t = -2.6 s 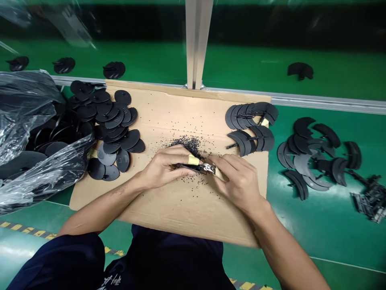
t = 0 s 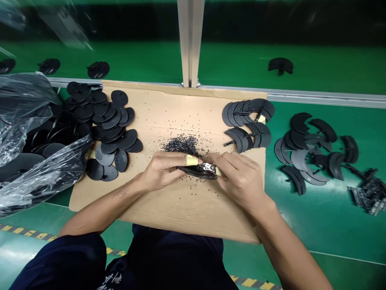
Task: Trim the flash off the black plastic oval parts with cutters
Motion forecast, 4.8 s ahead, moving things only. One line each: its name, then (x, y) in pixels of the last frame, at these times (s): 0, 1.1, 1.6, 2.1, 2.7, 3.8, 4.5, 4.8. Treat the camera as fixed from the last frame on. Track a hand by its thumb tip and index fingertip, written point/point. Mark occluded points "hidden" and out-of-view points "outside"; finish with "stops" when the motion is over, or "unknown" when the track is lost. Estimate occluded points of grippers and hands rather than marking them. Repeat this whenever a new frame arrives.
yellow-handled cutters: (215, 170) (214, 160) (204, 165) (207, 170) (211, 176) (237, 160) (234, 161) (230, 165)
black oval assembled part: (197, 172) (146, 78) (128, 71) stops
black crescent part with stem: (280, 65) (280, 65) (280, 65) (280, 65) (270, 79) (210, 155) (209, 156) (208, 157)
black oval disc: hidden hidden hidden hidden hidden (130, 83) (193, 155) (192, 155)
left hand: (191, 167)/(204, 161) (151, 81)/(153, 82) (189, 134)/(192, 132) (301, 113)/(296, 115) (268, 78)/(264, 85) (127, 82)/(135, 78) (192, 150)/(189, 140) (195, 151)/(188, 141)
right hand: (219, 161)/(207, 157) (212, 156)/(211, 151) (210, 167)/(204, 157) unknown

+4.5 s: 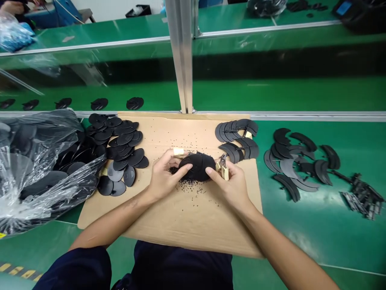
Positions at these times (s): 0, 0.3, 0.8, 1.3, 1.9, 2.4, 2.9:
yellow-handled cutters: (224, 170) (221, 173) (216, 175) (211, 181) (209, 182) (213, 181) (212, 176)
black crescent part with stem: (204, 167) (202, 168) (199, 172) (192, 178) (191, 179) (192, 175) (186, 173)
black oval disc: (191, 167) (190, 167) (190, 173) (183, 178) (182, 180) (184, 176) (181, 174)
left hand: (189, 162)/(186, 154) (192, 163)/(186, 155) (195, 174)/(196, 171) (194, 180)/(197, 168) (194, 182)/(196, 172) (192, 180)/(197, 167) (192, 179)/(195, 166)
right hand: (206, 165)/(216, 173) (203, 167)/(210, 173) (201, 172)/(200, 165) (198, 178)/(195, 176) (196, 180)/(193, 178) (197, 178)/(195, 174) (206, 173)/(197, 166)

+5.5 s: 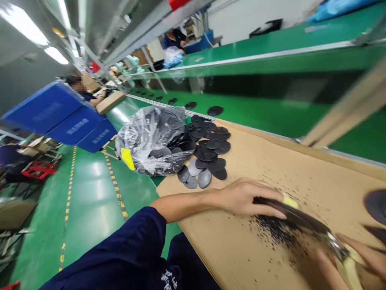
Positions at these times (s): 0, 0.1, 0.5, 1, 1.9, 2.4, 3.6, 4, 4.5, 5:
yellow-handled cutters: hidden hidden (322, 267) (314, 264) (304, 256) (325, 261) outside outside outside outside
black crescent part with stem: (299, 217) (304, 221) (342, 265) (334, 266) (322, 259) (286, 125) (274, 132) stops
black oval disc: (283, 209) (287, 212) (330, 254) (322, 255) (312, 250) (280, 123) (274, 131) stops
black crescent part with stem: hidden hidden hidden hidden hidden hidden (369, 219) (352, 277) (345, 269) (349, 273)
black oval disc: hidden hidden hidden hidden hidden hidden hidden hidden (248, 166) (319, 248)
left hand: (279, 213)/(286, 207) (281, 219)/(290, 212) (278, 225)/(307, 238) (277, 230)/(307, 242) (283, 243)/(290, 244) (269, 127)/(273, 122) (366, 216)/(385, 218) (282, 199)/(289, 196) (249, 157)/(256, 157) (301, 232)/(319, 233)

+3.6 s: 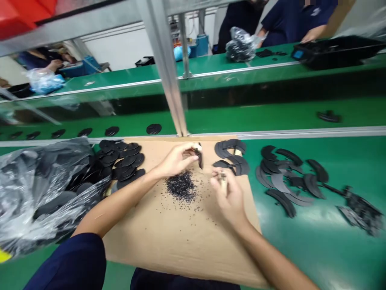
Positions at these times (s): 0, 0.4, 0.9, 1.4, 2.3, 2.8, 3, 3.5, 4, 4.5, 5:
yellow-handled cutters: (223, 184) (215, 177) (215, 178) (214, 181) (208, 186) (205, 192) (203, 192) (202, 195) (202, 196) (203, 193) (201, 190)
black crescent part with stem: (200, 156) (199, 186) (200, 184) (202, 185) (191, 186) (189, 189) (188, 190) (187, 192) (186, 191) (185, 190) (181, 188)
black oval disc: hidden hidden (152, 158) (189, 182) (182, 187) (180, 189) (179, 191) (178, 192) (179, 191) (178, 190) (176, 188)
left hand: (198, 155)/(202, 153) (172, 168)/(176, 164) (149, 152)/(155, 149) (182, 180)/(187, 175) (187, 186)/(190, 181) (188, 188)/(191, 179) (188, 192)/(189, 181) (187, 194)/(189, 182) (186, 192)/(189, 182) (187, 195)/(190, 183) (184, 191)/(186, 183)
right hand: (211, 178)/(209, 170) (198, 177)/(199, 171) (199, 176)/(201, 171) (198, 178)/(199, 173) (194, 182)/(198, 182) (191, 189)/(193, 187) (190, 190)/(191, 187) (191, 192)/(190, 189) (190, 194)/(190, 191) (189, 192)/(190, 190) (201, 188)/(193, 184)

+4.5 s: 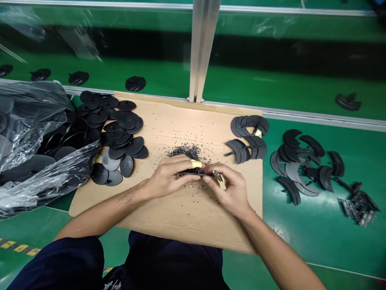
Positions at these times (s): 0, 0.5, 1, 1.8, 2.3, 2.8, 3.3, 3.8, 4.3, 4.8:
yellow-handled cutters: (220, 180) (215, 174) (214, 174) (216, 177) (218, 173) (214, 175) (213, 176) (217, 170) (212, 174) (200, 185)
black crescent part with stem: (198, 172) (193, 169) (196, 173) (194, 166) (199, 173) (199, 177) (199, 179) (200, 174) (160, 90) hidden
left hand: (201, 179)/(205, 166) (197, 173)/(200, 164) (197, 177)/(203, 168) (193, 168)/(198, 161) (193, 169)/(202, 163) (193, 172)/(203, 167) (194, 173)/(203, 169) (197, 178)/(203, 171) (162, 91)/(163, 89) unknown
right hand: (203, 175)/(204, 173) (214, 170)/(206, 165) (213, 170)/(207, 166) (210, 172)/(204, 169) (219, 168)/(211, 165) (217, 168)/(208, 164) (218, 167)/(210, 165) (222, 170)/(211, 166) (218, 170)/(211, 166) (205, 185)/(204, 182)

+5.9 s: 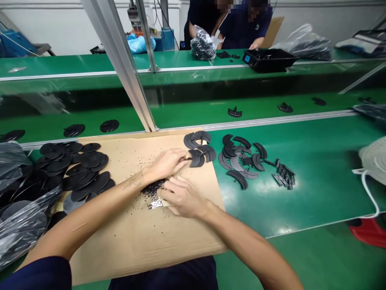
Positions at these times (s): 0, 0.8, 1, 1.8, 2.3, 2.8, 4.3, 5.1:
yellow-handled cutters: (162, 203) (190, 162) (191, 162) (179, 169) (179, 171) (188, 165) (184, 180) (173, 182)
black crescent part with stem: (194, 158) (174, 162) (178, 168) (171, 170) (167, 182) (176, 173) (170, 182) (166, 181)
black oval disc: hidden hidden hidden (93, 168) (131, 169) (152, 174) (157, 181) (149, 180)
left hand: (185, 160)/(185, 161) (163, 160)/(167, 161) (165, 165)/(169, 166) (90, 168)/(96, 170) (124, 172)/(128, 174) (153, 173)/(157, 170) (162, 176)/(165, 163) (155, 182)/(157, 174)
right hand: (164, 198)/(161, 194) (179, 160)/(181, 154) (176, 161)/(181, 162) (167, 167)/(172, 168) (162, 172)/(172, 174) (173, 163)/(176, 166) (167, 177)/(174, 181) (160, 181)/(160, 180)

